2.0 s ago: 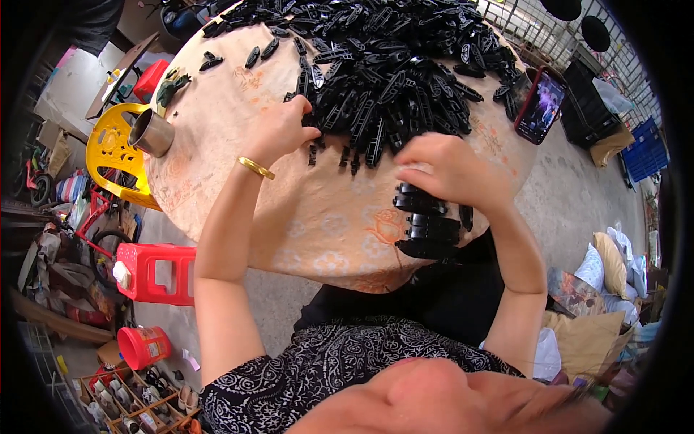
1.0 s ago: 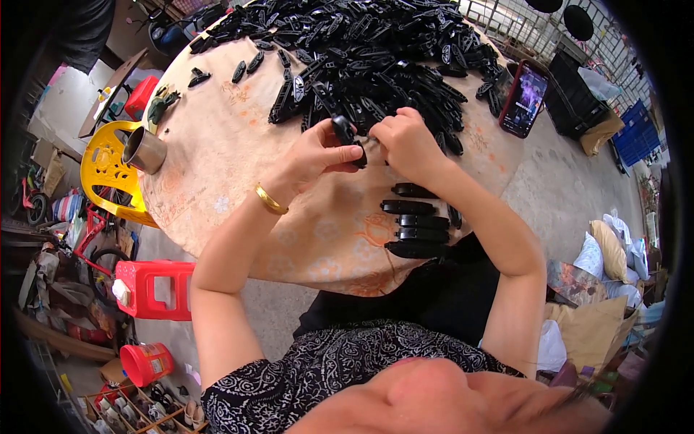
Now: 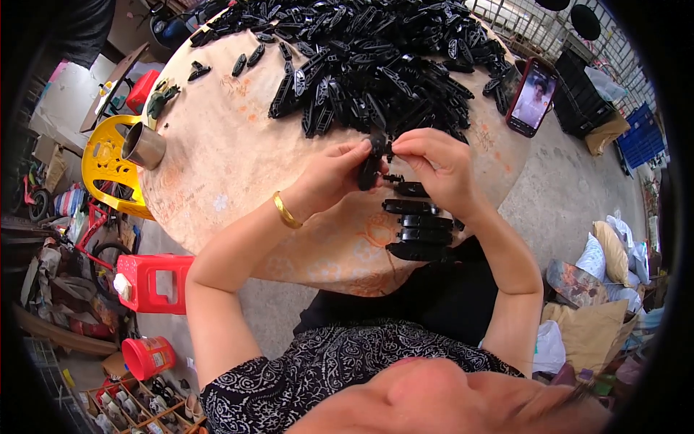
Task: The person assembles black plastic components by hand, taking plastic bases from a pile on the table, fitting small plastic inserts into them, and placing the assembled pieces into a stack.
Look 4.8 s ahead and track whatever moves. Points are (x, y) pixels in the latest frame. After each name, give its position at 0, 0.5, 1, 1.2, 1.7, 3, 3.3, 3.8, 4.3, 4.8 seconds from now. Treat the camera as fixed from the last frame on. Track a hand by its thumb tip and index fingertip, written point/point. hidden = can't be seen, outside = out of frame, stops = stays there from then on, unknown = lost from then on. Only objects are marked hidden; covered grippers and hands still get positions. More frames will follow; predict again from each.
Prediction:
black plastic base: (372, 163) (377, 172) (383, 194) (380, 230) stops
black plastic base: hidden hidden hidden hidden (329, 112) (400, 179) (384, 201) stops
black plastic base: hidden hidden hidden hidden hidden hidden (342, 115) (362, 144) (375, 155) (379, 162)
small black plastic insert: (394, 178) (390, 177) (387, 175) (386, 175) (396, 156) (400, 177) hidden hidden hidden hidden
small black plastic insert: hidden hidden hidden hidden hidden hidden (389, 152) (400, 134) (384, 151) hidden
left hand: (366, 142)/(382, 153) (381, 177)/(389, 167) (388, 207)/(394, 180) (362, 153)/(351, 128) (317, 110)/(318, 108) (386, 184)/(389, 161) (349, 125)/(334, 99) (365, 152)/(366, 132) (380, 167)/(381, 151) (379, 165)/(377, 151)
right hand: (405, 156)/(398, 149) (402, 182)/(396, 170) (400, 176)/(399, 163) (394, 174)/(395, 166) (404, 157)/(399, 152) (406, 182)/(405, 166) (398, 164)/(394, 160) (406, 138)/(396, 121) (398, 159)/(394, 147) (395, 177)/(389, 159)

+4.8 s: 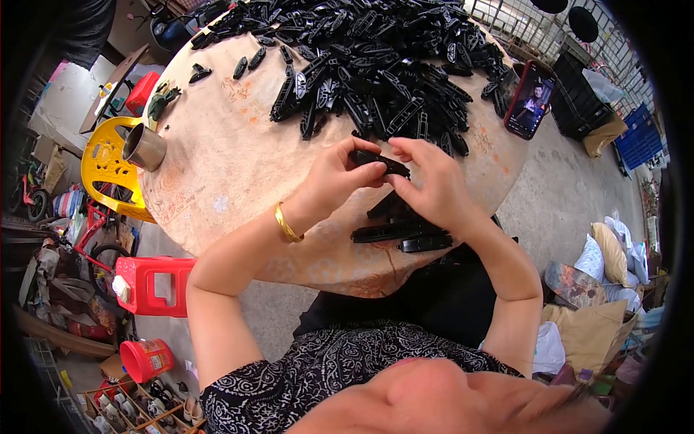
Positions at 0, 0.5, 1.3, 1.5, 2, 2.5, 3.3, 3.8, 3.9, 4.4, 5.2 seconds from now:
black plastic base: (381, 164) (385, 187) (383, 186) (383, 186) (383, 186) hidden hidden hidden hidden hidden hidden
black plastic base: hidden (318, 113) (351, 135) (377, 160) (376, 157) (384, 169) (397, 198) (397, 198) (397, 198) (397, 198) hidden
black plastic base: hidden hidden hidden hidden hidden hidden (367, 143) (367, 152) (377, 154) (375, 157) (387, 188)
small black plastic insert: hidden hidden (395, 145) (394, 149) (391, 160) hidden hidden hidden hidden hidden hidden
small black plastic insert: hidden hidden hidden hidden hidden hidden hidden (398, 134) (397, 140) (388, 158) hidden
left hand: (379, 167)/(378, 153) (344, 126)/(319, 104) (355, 131)/(361, 124) (379, 166)/(383, 144) (380, 168)/(383, 147) (387, 178)/(389, 156) (367, 147)/(367, 121) (367, 150)/(368, 134) (372, 154)/(377, 138) (376, 164)/(382, 145) (384, 177)/(380, 169)
right hand: (396, 179)/(390, 161) (397, 188)/(397, 174) (391, 154)/(399, 141) (397, 160)/(407, 153) (400, 168)/(401, 163) (397, 181)/(399, 165) (372, 143)/(375, 139) (406, 144)/(407, 144) (407, 144)/(407, 142) (400, 170)/(397, 162) (434, 141)/(426, 123)

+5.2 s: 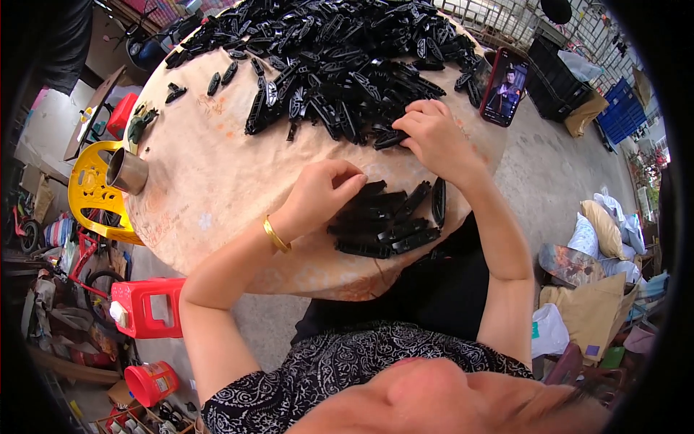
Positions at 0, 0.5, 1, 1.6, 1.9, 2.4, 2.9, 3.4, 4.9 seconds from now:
black plastic base: (391, 139) (338, 149) (344, 159) (343, 164) (358, 172) (365, 184) stops
black plastic base: hidden hidden hidden hidden hidden hidden (346, 130) (358, 146) (365, 174)
left hand: (361, 181)/(356, 173) (339, 154)/(342, 146) (346, 165)/(347, 149) (352, 167)/(353, 150) (361, 179)/(362, 159) (348, 164)/(351, 146) (331, 151)/(356, 132) (341, 142)/(354, 129) (304, 122)/(298, 104)
right hand: (408, 138)/(398, 122) (359, 141)/(364, 129) (375, 131)/(376, 127) (371, 167)/(367, 156) (374, 182)/(369, 163) (366, 146)/(367, 136) (382, 146)/(382, 142) (379, 151)/(379, 142) (343, 154)/(346, 144)

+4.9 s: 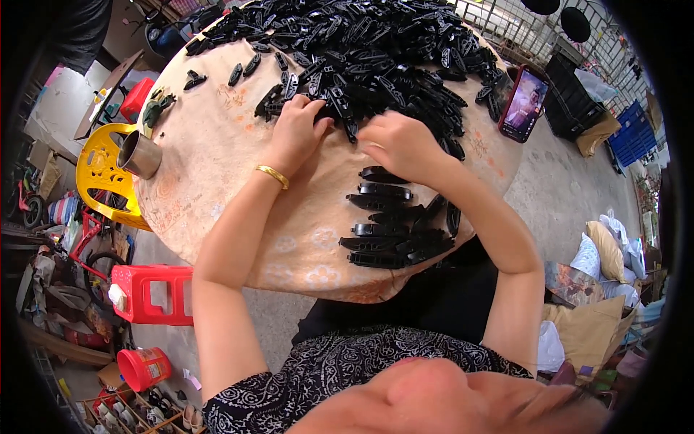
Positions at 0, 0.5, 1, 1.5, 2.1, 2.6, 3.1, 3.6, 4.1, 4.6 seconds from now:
black plastic base: (323, 113) (315, 110) (317, 112) (381, 164) (375, 165) (377, 167) (378, 176) (386, 172) (390, 185) hidden
black plastic base: hidden hidden hidden hidden hidden hidden hidden hidden (325, 120) (321, 135)
left hand: (326, 120)/(321, 103) (310, 119)/(311, 102) (316, 112)/(317, 99) (377, 174)/(383, 154) (378, 172)/(382, 152) (370, 152)/(385, 165) (382, 189)/(388, 171) (352, 143)/(349, 114) (332, 118)/(316, 110) (319, 131)/(317, 116)
right hand: (364, 156)/(367, 146) (338, 125)/(341, 121) (351, 156)/(349, 151) (393, 170)/(399, 159) (401, 169)/(401, 163) (408, 171)/(402, 163) (401, 189)/(395, 178) (400, 179)/(399, 162) (394, 200)/(396, 182) (335, 158)/(334, 155)

